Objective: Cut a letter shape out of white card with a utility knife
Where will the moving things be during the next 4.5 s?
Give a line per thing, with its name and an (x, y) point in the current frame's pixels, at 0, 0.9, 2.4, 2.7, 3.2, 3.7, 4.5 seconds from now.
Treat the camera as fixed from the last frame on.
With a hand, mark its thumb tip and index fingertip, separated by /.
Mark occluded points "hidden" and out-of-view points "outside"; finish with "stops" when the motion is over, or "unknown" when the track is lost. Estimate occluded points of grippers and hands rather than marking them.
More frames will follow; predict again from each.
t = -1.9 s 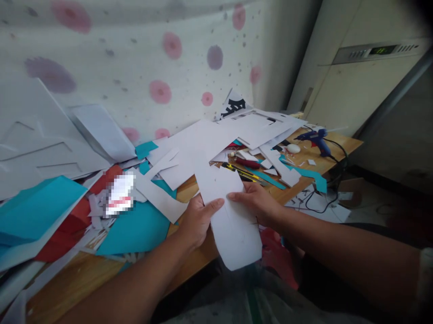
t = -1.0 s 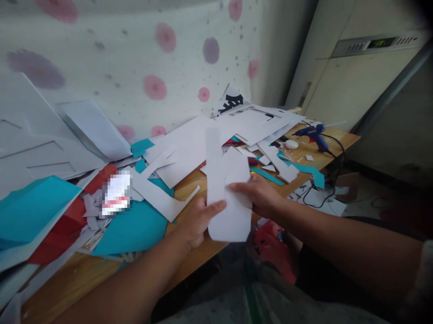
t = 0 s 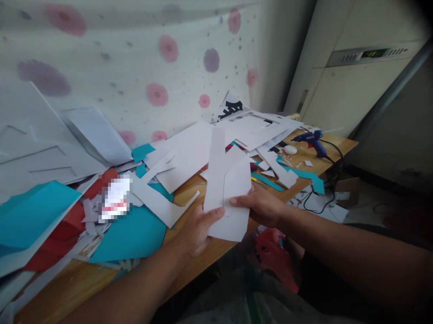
white card letter shape: (218, 189) (219, 226) (215, 220) (210, 216) (208, 211) (212, 192) (212, 192)
angular white card offcut: (237, 180) (240, 212) (235, 209) (233, 207) (205, 183) stops
left hand: (226, 209)/(228, 194) (225, 212)/(228, 200) (217, 203)/(225, 200) (207, 192)/(211, 192) (215, 193)/(215, 195) (220, 198)/(221, 200) (219, 199)/(220, 201)
right hand: (231, 203)/(224, 190) (231, 221)/(222, 205) (226, 212)/(220, 199) (222, 204)/(222, 195) (224, 196)/(230, 200) (221, 215)/(227, 215) (221, 219)/(227, 221)

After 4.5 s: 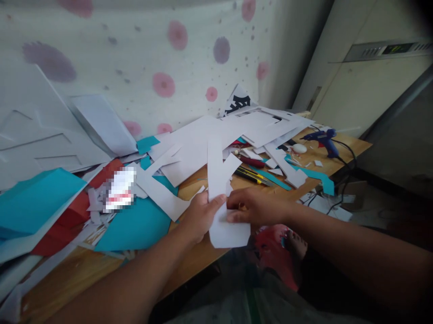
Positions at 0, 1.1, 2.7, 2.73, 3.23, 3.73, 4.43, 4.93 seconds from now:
white card letter shape: (219, 187) (232, 182) (187, 171) (187, 171) (188, 174) (189, 172) (192, 175) (197, 174)
yellow and black utility knife: (251, 176) (251, 176) (269, 136) (280, 134) (289, 180) (264, 205) (261, 233) (261, 233)
left hand: (226, 195)/(226, 197) (231, 201)/(235, 199) (189, 188)/(192, 186) (189, 188)/(192, 186) (213, 203)/(210, 204) (215, 207)/(210, 217) (214, 206)/(214, 211) (215, 206)/(215, 212)
right hand: (228, 215)/(233, 218) (228, 205)/(234, 210) (259, 154)/(256, 137) (265, 151)/(264, 133) (259, 181)/(261, 169) (242, 202)/(241, 191) (246, 230)/(242, 212) (249, 232)/(241, 213)

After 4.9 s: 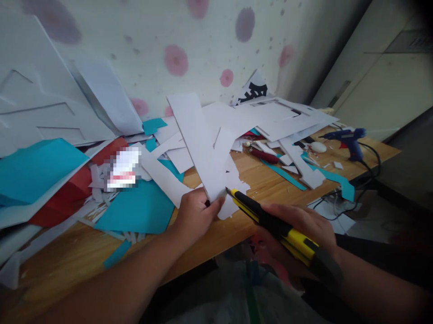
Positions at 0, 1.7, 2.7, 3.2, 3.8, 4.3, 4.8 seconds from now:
white card letter shape: (206, 160) (207, 166) (202, 159) (198, 165) (208, 150) (211, 154) (204, 156)
yellow and black utility knife: (284, 234) (281, 240) (248, 221) (261, 212) (248, 217) (245, 221) (239, 216)
left hand: (224, 197)/(222, 203) (221, 198)/(222, 199) (215, 193)/(214, 196) (214, 189)/(213, 187) (216, 196)/(212, 204) (217, 198)/(212, 206) (217, 200)/(210, 208)
right hand: (264, 230)/(263, 208) (267, 238)/(267, 218) (249, 241)/(251, 223) (259, 233)/(257, 189) (255, 231)/(236, 199) (256, 243)/(239, 204) (264, 256)/(237, 206)

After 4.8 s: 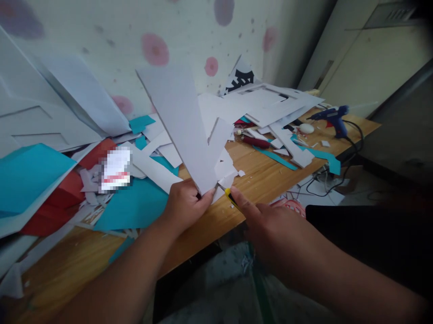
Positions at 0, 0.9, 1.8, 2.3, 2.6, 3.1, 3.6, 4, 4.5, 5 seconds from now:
white card letter shape: (195, 147) (193, 147) (187, 147) (183, 151) (193, 149) (196, 146) (199, 145) (197, 145) (194, 146) (190, 142)
yellow and black utility knife: (234, 199) (232, 200) (241, 206) (261, 193) (251, 200) (249, 202) (249, 203) (251, 206) (250, 204) (246, 202)
left hand: (212, 187)/(207, 197) (209, 185)/(199, 195) (215, 188)/(214, 184) (214, 186)/(213, 179) (213, 187)/(213, 184) (218, 184)/(215, 178) (220, 184)/(217, 182) (221, 183)/(216, 182) (222, 183)/(217, 183) (219, 182)/(214, 180)
right hand: (262, 232)/(232, 190) (248, 226)/(231, 192) (261, 229)/(239, 202) (266, 206)/(253, 172) (261, 213)/(242, 184) (259, 217)/(240, 189) (260, 216)/(240, 187) (263, 223)/(243, 189) (262, 224)/(241, 190) (253, 217)/(236, 188)

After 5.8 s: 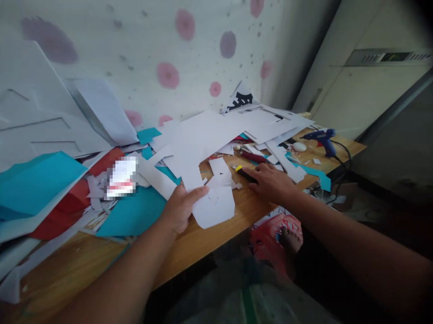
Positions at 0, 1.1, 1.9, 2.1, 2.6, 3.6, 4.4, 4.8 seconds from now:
white card letter shape: (193, 176) (258, 170) (223, 165) (221, 163) (224, 166) (211, 180) (201, 179) (205, 171)
yellow and black utility knife: (248, 175) (245, 169) (245, 169) (245, 169) (245, 169) (245, 169) (249, 173) (254, 191)
small white card scrap: hidden (227, 211) (231, 187) (230, 182) (229, 182) hidden (229, 198) (229, 198)
left hand: (211, 188)/(208, 186) (222, 216)/(227, 203) (215, 197)/(217, 188) (214, 196)/(217, 188) (218, 196)/(217, 191) (208, 194)/(217, 178) (216, 211)/(214, 190) (222, 199)/(215, 181)
right hand: (252, 182)/(244, 169) (231, 211)/(221, 203) (230, 190)/(234, 196) (236, 182)/(235, 186) (236, 174)/(240, 181) (214, 186)/(219, 186) (251, 179)/(249, 170) (247, 200)/(238, 186)

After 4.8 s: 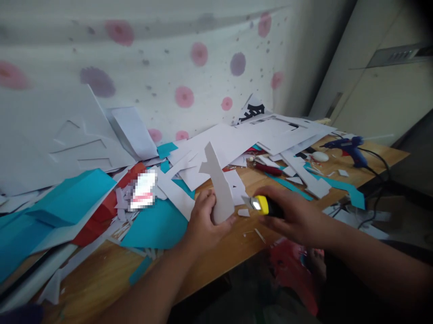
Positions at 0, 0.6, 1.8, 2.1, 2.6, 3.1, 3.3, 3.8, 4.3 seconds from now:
white card letter shape: (219, 184) (225, 189) (229, 191) (230, 190) (230, 191) (234, 194) (234, 193) (235, 195) (230, 190)
yellow and black utility knife: (269, 207) (255, 220) (258, 219) (259, 219) (262, 209) (260, 214) (261, 207) (261, 208) (272, 198)
left hand: (236, 214)/(228, 195) (242, 227)/(239, 204) (242, 237)/(242, 207) (245, 237)/(243, 208) (246, 241)/(241, 217) (250, 247)/(244, 220) (249, 245)/(246, 214) (249, 251)/(244, 222) (246, 240)/(237, 216)
right hand: (262, 217)/(253, 201) (255, 228)/(251, 220) (258, 225)/(253, 216) (258, 226)/(253, 217) (261, 218)/(259, 210) (260, 222)/(258, 214) (261, 215)/(259, 208) (259, 214)/(258, 207) (252, 198)/(252, 197)

